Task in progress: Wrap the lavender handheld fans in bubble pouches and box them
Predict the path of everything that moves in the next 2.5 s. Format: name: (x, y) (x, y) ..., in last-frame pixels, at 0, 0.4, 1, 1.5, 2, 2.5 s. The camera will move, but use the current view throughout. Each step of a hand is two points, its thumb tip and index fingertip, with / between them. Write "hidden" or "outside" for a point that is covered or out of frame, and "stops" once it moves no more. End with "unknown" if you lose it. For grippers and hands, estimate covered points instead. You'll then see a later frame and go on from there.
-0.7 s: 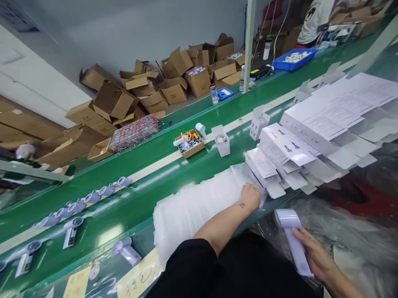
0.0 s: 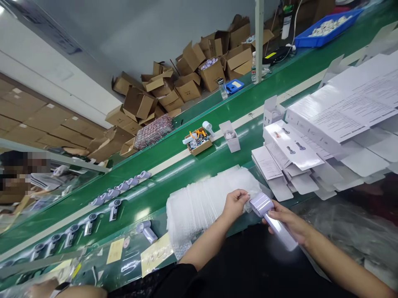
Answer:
lavender handheld fan: (274, 219) (266, 229) (266, 267) (282, 291) (259, 246) (250, 220)
bubble wrap pouch: (252, 192) (250, 196) (252, 222) (267, 253) (259, 245) (251, 221)
left hand: (249, 196)/(249, 197) (241, 213)/(244, 213) (248, 255)/(254, 253) (257, 263)/(260, 265) (250, 229)/(249, 228) (243, 217)/(240, 211)
right hand: (267, 212)/(263, 204) (257, 216)/(256, 208) (257, 246)/(262, 237) (284, 280)/(298, 292) (279, 251)/(288, 256) (307, 188)/(323, 186)

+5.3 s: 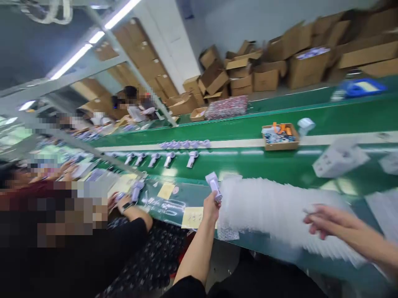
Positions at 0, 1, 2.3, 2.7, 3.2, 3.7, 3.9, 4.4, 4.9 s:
lavender handheld fan: (215, 187) outside outside outside outside outside outside (294, 198) (322, 150)
bubble wrap pouch: hidden (394, 238) outside outside outside outside outside (290, 196) (317, 150)
white retail box: hidden outside outside outside outside outside outside (394, 211) (316, 154)
left hand: (220, 190)/(221, 196) outside outside outside outside outside/(386, 243) (370, 225)/(346, 218) (273, 180)/(273, 180) (303, 142)/(297, 142)
right hand: (306, 222)/(301, 212) outside outside outside outside outside outside outside (335, 162)/(333, 156)

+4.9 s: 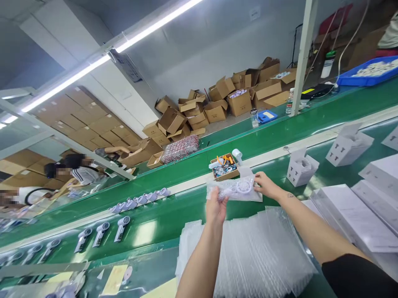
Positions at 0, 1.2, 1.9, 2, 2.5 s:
lavender handheld fan: (234, 189) (251, 177) (258, 177) stops
white retail box: (248, 182) (250, 178) (257, 178) stops
left hand: (219, 186)/(218, 186) (265, 223)/(261, 216) outside outside outside
right hand: (254, 190)/(252, 185) (257, 182)/(251, 172) (267, 245)/(280, 231) (261, 246)/(276, 233) (264, 236)/(268, 230)

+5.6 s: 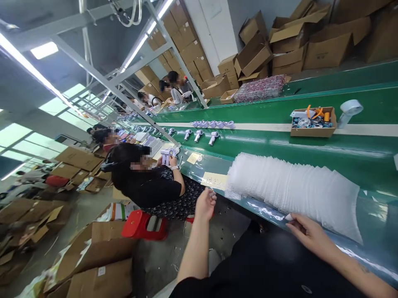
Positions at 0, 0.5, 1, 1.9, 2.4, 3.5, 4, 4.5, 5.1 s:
lavender handheld fan: hidden hidden hidden hidden hidden (206, 167) (220, 161) (226, 149) (259, 160)
bubble wrap pouch: (233, 186) (226, 181) (226, 165) (301, 201) (293, 201) hidden hidden (281, 155) (286, 153)
right hand: (287, 224)/(287, 223) (285, 224)/(285, 223) (275, 192)/(272, 186) (321, 171)/(323, 175) (331, 180)/(322, 182) unknown

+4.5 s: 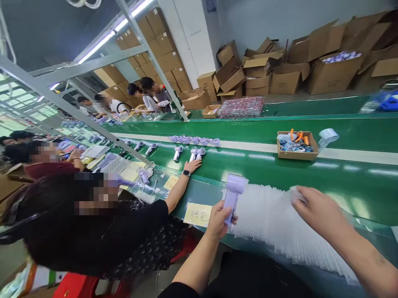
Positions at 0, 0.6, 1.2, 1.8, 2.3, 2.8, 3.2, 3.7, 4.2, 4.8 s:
lavender handheld fan: (233, 195) (286, 222) (296, 220) (325, 251) (342, 281) (360, 297) outside (381, 294) (342, 226) outside
bubble wrap pouch: (297, 197) (312, 204) (329, 198) (299, 192) (306, 236) (322, 233) outside outside (362, 233) outside
left hand: (232, 207)/(233, 210) (270, 231)/(270, 227) (277, 230)/(274, 215) (295, 226)/(284, 201) (290, 232)/(289, 233) (328, 265)/(329, 270) outside outside (354, 229)/(332, 211) outside/(392, 202)
right hand: (298, 199)/(295, 195) (301, 208)/(295, 210) (313, 219)/(304, 216) (312, 224)/(307, 218) (329, 251)/(316, 243) (366, 272)/(365, 279) unknown

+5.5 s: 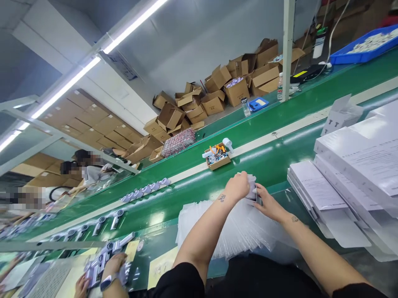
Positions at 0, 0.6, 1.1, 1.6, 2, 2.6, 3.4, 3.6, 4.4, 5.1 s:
lavender handheld fan: (251, 187) (249, 166) (255, 158) (261, 150) (261, 150) (261, 150) (261, 150) (261, 150) (261, 150) hidden
lavender handheld fan: (98, 263) (98, 263) (143, 243) (141, 230) (191, 264) (348, 291) (311, 253) (313, 272) outside hidden
bubble wrap pouch: hidden (259, 216) (259, 216) (259, 216) (259, 216) (277, 221) (275, 213) (278, 209) (282, 245) outside
white retail box: (252, 191) (245, 163) (265, 156) stops
left hand: (250, 187)/(249, 182) (243, 213)/(245, 212) (173, 242)/(174, 237) (156, 232)/(157, 228) (249, 285)/(256, 280) (295, 245)/(296, 240) (285, 242)/(290, 245) (293, 250)/(302, 253) outside outside/(288, 258)
right hand: (255, 202)/(253, 191) (253, 173)/(250, 160) unknown

